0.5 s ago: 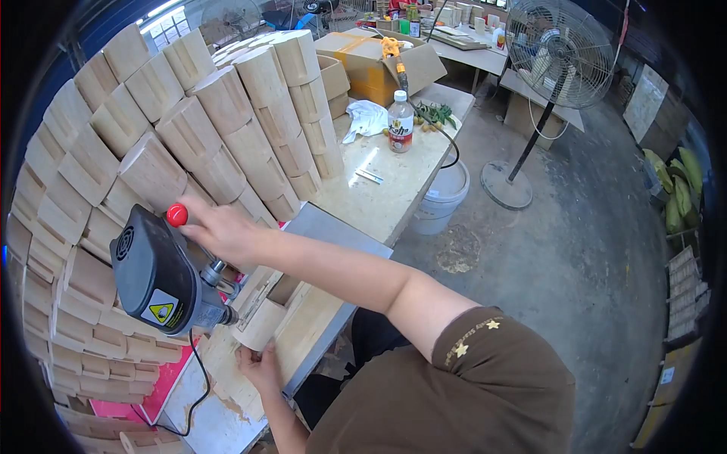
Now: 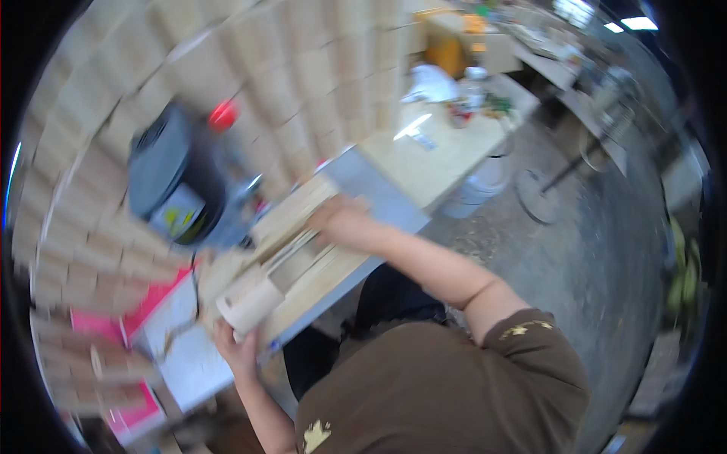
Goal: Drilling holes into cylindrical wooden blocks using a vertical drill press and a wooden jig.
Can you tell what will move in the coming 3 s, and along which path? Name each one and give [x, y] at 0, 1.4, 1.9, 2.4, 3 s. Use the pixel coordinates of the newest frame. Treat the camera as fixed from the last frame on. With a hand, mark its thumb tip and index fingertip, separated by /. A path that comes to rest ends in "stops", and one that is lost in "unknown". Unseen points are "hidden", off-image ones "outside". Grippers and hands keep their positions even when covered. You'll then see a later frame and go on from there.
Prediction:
cylindrical wooden block: [250, 300] [281, 251] [273, 256] stops
drill press feed lever with red knob: [223, 116] hidden hidden [331, 94] [340, 179]
narrow metal guide strip: [289, 251] [292, 230] [277, 239] stops
left hand: [251, 323]/[237, 316] [293, 290]/[262, 275] [280, 290]/[256, 276] stops
right hand: [321, 242]/[315, 231] [316, 228]/[302, 210] [303, 145]/[301, 121] [252, 115]/[260, 115] [303, 220]/[296, 220]

